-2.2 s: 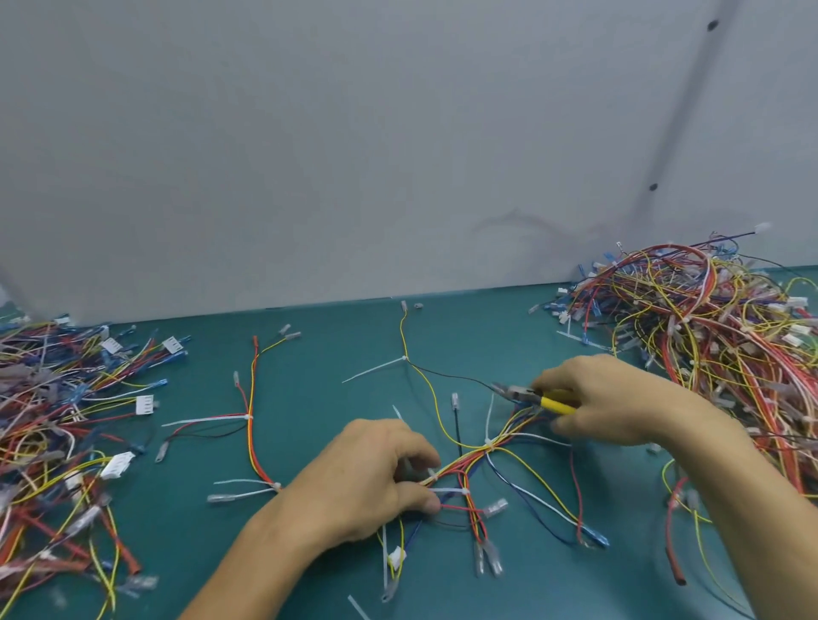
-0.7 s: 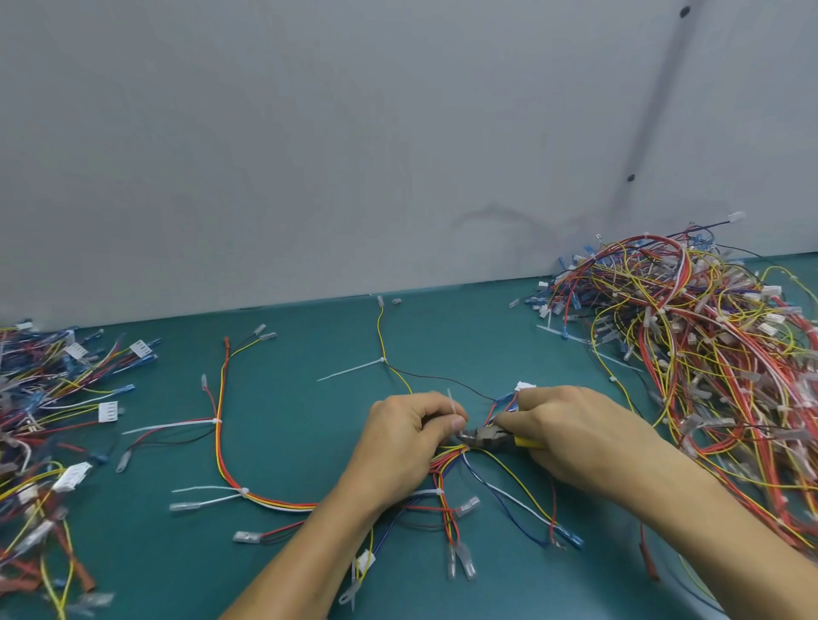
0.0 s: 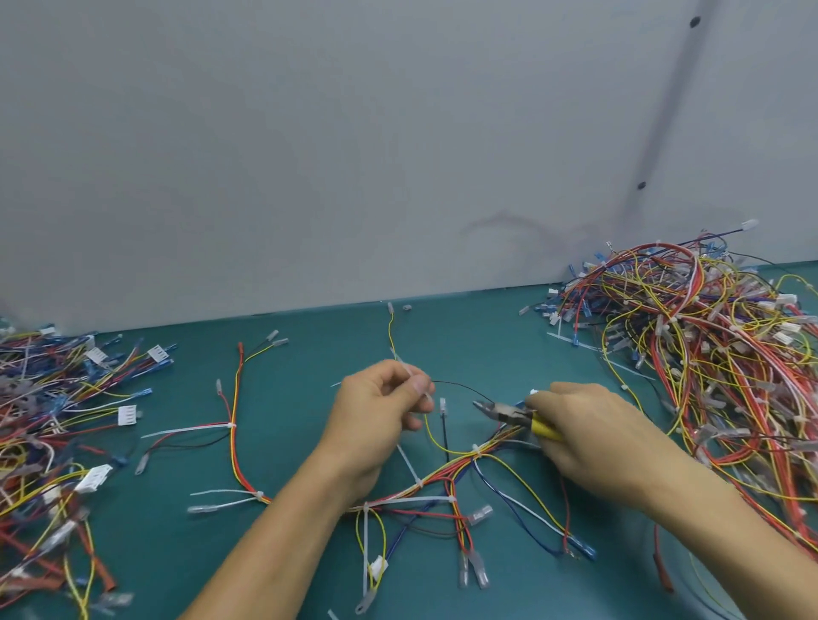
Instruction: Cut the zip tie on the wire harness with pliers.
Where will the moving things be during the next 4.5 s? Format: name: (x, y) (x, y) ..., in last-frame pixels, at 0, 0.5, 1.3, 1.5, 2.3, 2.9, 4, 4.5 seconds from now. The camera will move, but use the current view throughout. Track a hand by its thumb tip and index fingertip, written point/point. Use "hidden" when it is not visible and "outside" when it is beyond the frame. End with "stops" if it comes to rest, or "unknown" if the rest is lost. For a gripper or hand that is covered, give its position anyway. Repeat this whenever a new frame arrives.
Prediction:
yellow-handled cutting pliers: (534, 423) (519, 412) (418, 366) (404, 363) (402, 370) (405, 371) (411, 377) (475, 331)
bunch of white zip tie tails: (412, 376) (321, 324) hidden hidden hidden hidden hidden (362, 347)
left hand: (422, 382)/(429, 389) (350, 350)/(345, 345) (376, 367)/(384, 375) (377, 367)/(387, 373) (379, 366)/(386, 374) (380, 368)/(388, 375) (375, 368)/(380, 379) (345, 354)/(353, 360)
right hand: (528, 420)/(531, 420) (502, 433)/(524, 417) (442, 370)/(432, 359) (431, 365)/(421, 356) (431, 371)/(418, 360) (434, 367)/(426, 358) (449, 372)/(432, 372) (455, 352)/(491, 342)

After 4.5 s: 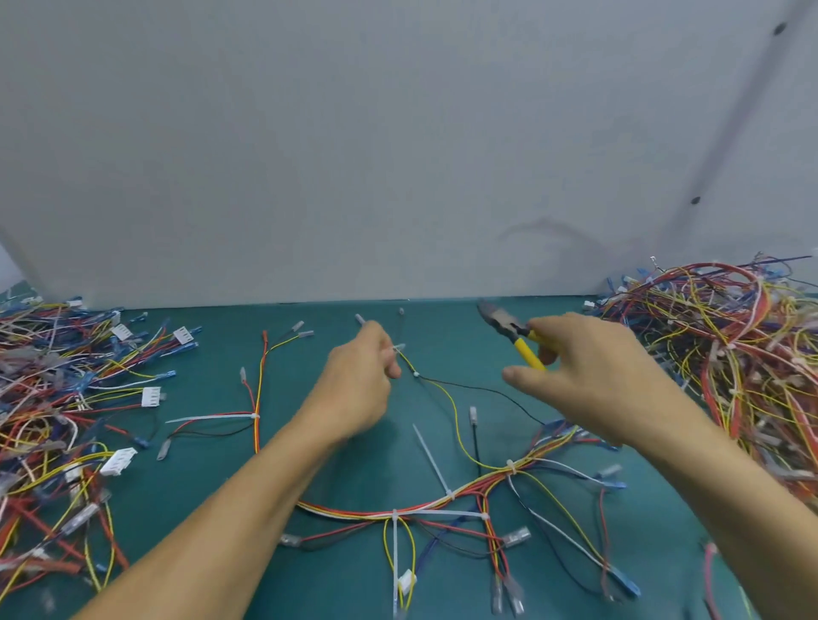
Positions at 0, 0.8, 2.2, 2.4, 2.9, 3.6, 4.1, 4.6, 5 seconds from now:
yellow-handled cutting pliers: (521, 343) (534, 489) (519, 477) (517, 478) (505, 459) (556, 555) (548, 579) stops
multicolored wire harness: (442, 502) (450, 505) (440, 502) (440, 502) (437, 503) (467, 492) (489, 487) (500, 481) (498, 479)
bunch of white zip tie tails: (394, 348) (422, 443) (426, 443) (426, 443) (398, 406) (437, 479) (445, 472) (450, 465) (456, 477)
left hand: (376, 354)/(385, 360) (450, 463)/(440, 474) (445, 456)/(454, 459) (447, 451)/(453, 462) (395, 435)/(413, 428) (468, 525)/(456, 516) (485, 495)/(485, 498) (498, 486)/(489, 479) (491, 508)/(497, 499)
right hand: (499, 363)/(537, 356) (529, 522)/(529, 480) (520, 497)/(517, 475) (516, 491)/(520, 473) (494, 469)/(504, 450) (539, 574)/(534, 481) (541, 585)/(527, 502) (538, 591)/(529, 512) (536, 591)/(530, 508)

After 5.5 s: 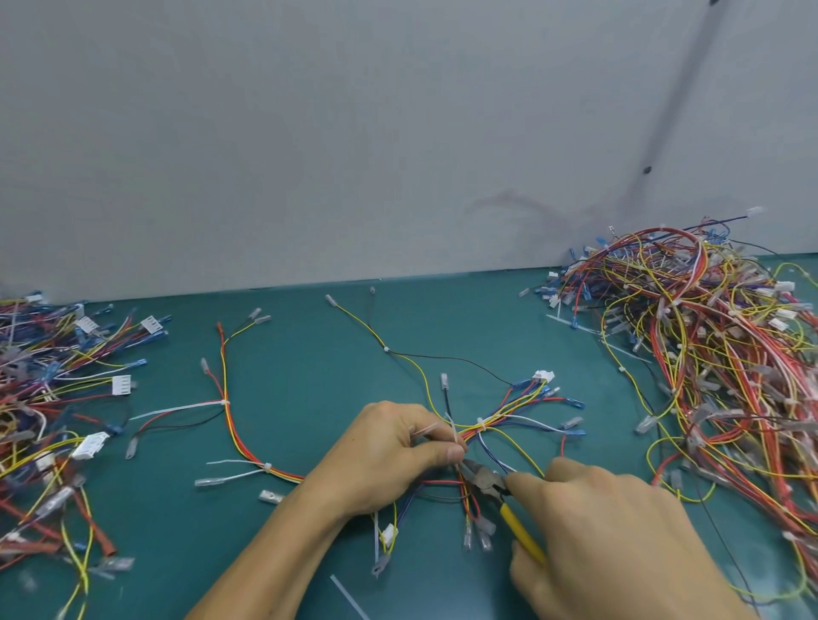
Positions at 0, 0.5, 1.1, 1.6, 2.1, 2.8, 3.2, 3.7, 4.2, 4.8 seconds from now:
yellow-handled cutting pliers: (506, 505) (506, 509) (493, 498) (505, 504) (501, 484) (452, 451) (457, 456) (437, 482) (432, 474) (426, 474)
multicolored wire harness: (465, 436) (463, 436) (462, 437) (460, 437) (403, 468) (403, 468) (392, 470) (372, 477) stops
bunch of white zip tie tails: (427, 430) (427, 428) (432, 428) (424, 427) (348, 363) (350, 433) (351, 473) (347, 433) stops
left hand: (458, 448)/(460, 451) (459, 446)/(458, 453) (463, 446)/(457, 455) (457, 442)/(457, 450) (373, 375)/(385, 372) (350, 478)/(378, 457) (380, 480)/(384, 476) (368, 452)/(360, 462) stops
right hand: (498, 519)/(507, 466) (495, 520)/(504, 462) (555, 615)/(532, 546) (507, 509)/(494, 449) (514, 537)/(496, 469) (447, 475)/(446, 431) (453, 482)/(453, 445) (453, 503)/(448, 471) (439, 477)/(447, 467) (422, 488)/(463, 482)

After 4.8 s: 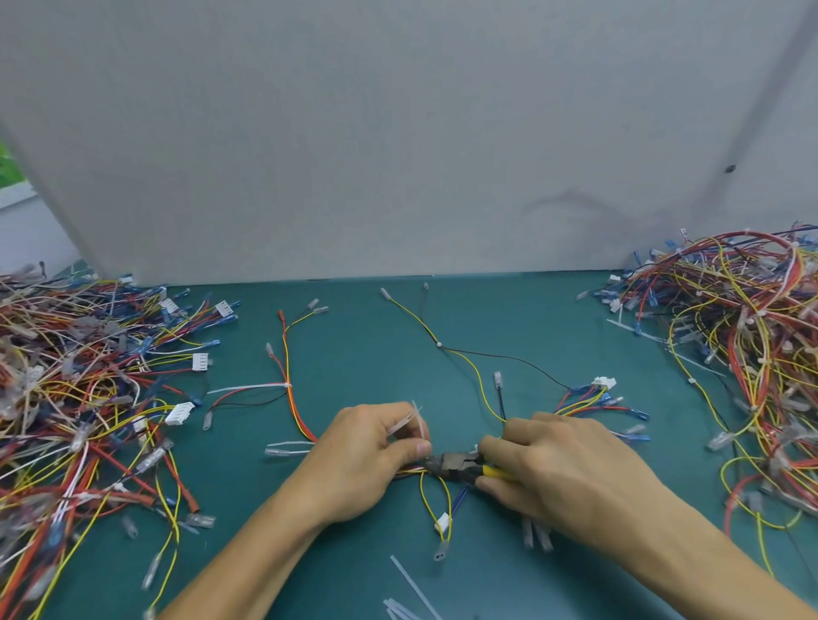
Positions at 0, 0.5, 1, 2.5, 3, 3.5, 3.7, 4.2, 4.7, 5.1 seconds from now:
yellow-handled cutting pliers: (483, 469) (476, 450) (399, 450) (372, 439) (358, 436) (434, 467) (513, 488) (532, 484) (377, 443) (368, 444)
multicolored wire harness: (426, 469) (416, 461) (381, 461) (512, 436) (497, 438) (389, 464) (486, 496) (516, 504) (579, 479) (573, 479)
bunch of white zip tie tails: (406, 421) (258, 361) (302, 405) (301, 393) (302, 388) (251, 342) (212, 328) (299, 408) (315, 389) (321, 386)
left hand: (428, 441)/(420, 451) (278, 340)/(278, 353) (325, 449)/(337, 419) (327, 422)/(321, 432) (327, 411)/(317, 427) (256, 375)/(269, 367) (249, 354)/(222, 360) (327, 417)/(341, 416) (331, 395)/(333, 419) (337, 392)/(337, 412)
right hand: (479, 482)/(521, 481) (462, 469)/(479, 450) (377, 461)/(410, 444) (387, 477)/(411, 462) (423, 480)/(410, 466) (418, 460)/(447, 448) (498, 491)/(527, 470) (521, 493)/(558, 481) (372, 448)/(407, 443) (368, 445)/(407, 450)

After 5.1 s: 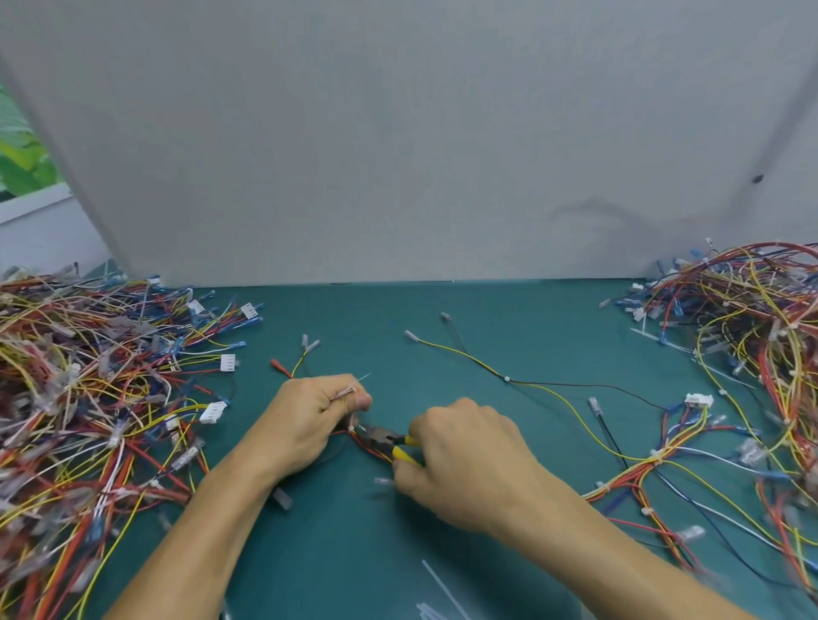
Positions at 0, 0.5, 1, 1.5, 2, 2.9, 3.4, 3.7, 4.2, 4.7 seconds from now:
yellow-handled cutting pliers: (399, 447) (390, 448) (390, 452) (531, 417) (611, 430) (580, 356) (586, 336) (578, 330) (586, 328) (598, 322)
multicolored wire harness: (601, 488) (597, 487) (597, 488) (536, 501) (536, 501) (477, 451) (473, 421) (474, 417) (481, 413) (494, 409)
bunch of white zip tie tails: (349, 389) (349, 389) (348, 390) (416, 440) outside hidden hidden hidden hidden hidden
left hand: (364, 395)/(365, 415) (365, 393)/(365, 412) (362, 392)/(361, 413) (407, 429)/(402, 457) outside/(520, 601) (373, 346)/(373, 339) (383, 318)/(387, 300) (376, 322)/(372, 305) (372, 315)/(370, 301) (381, 329)/(365, 307)
right hand: (398, 448)/(438, 454) (387, 446)/(425, 454) (391, 451)/(425, 455) (521, 422)/(529, 421) (588, 433)/(613, 445) (541, 333)/(555, 311) (538, 309)/(554, 299) (532, 302)/(546, 290) (541, 297)/(536, 269) (559, 292)/(568, 304)

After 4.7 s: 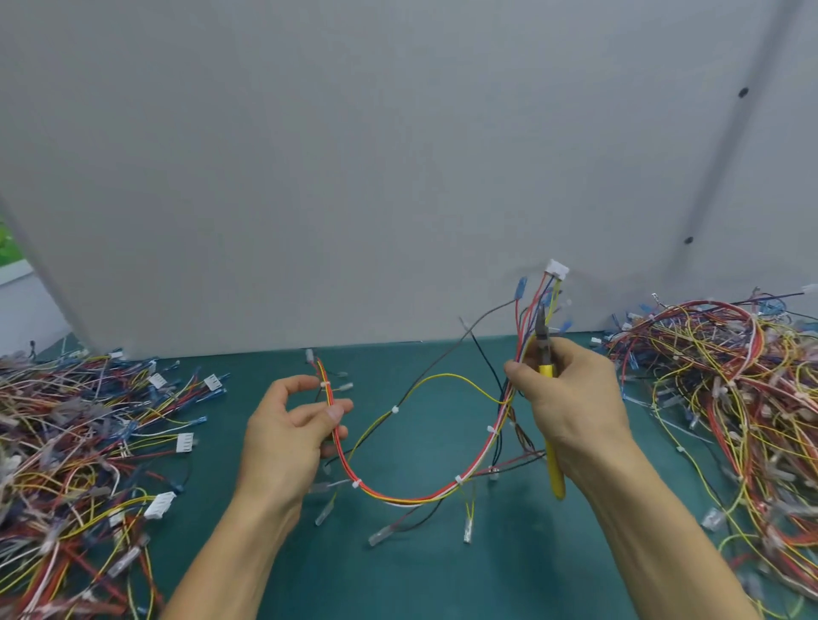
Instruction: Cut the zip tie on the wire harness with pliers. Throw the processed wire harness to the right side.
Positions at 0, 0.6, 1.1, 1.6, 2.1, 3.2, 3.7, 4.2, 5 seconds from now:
yellow-handled cutting pliers: (548, 390) (678, 299) (650, 298) (628, 298) (611, 297) hidden hidden (567, 452) (506, 471)
multicolored wire harness: (451, 487) (541, 437) (602, 433) (660, 429) (716, 425) (667, 461) hidden hidden hidden
left hand: (339, 404)/(323, 383) (406, 440)/(409, 395) unknown
right hand: (510, 360)/(519, 372) (624, 262)/(642, 250) unknown

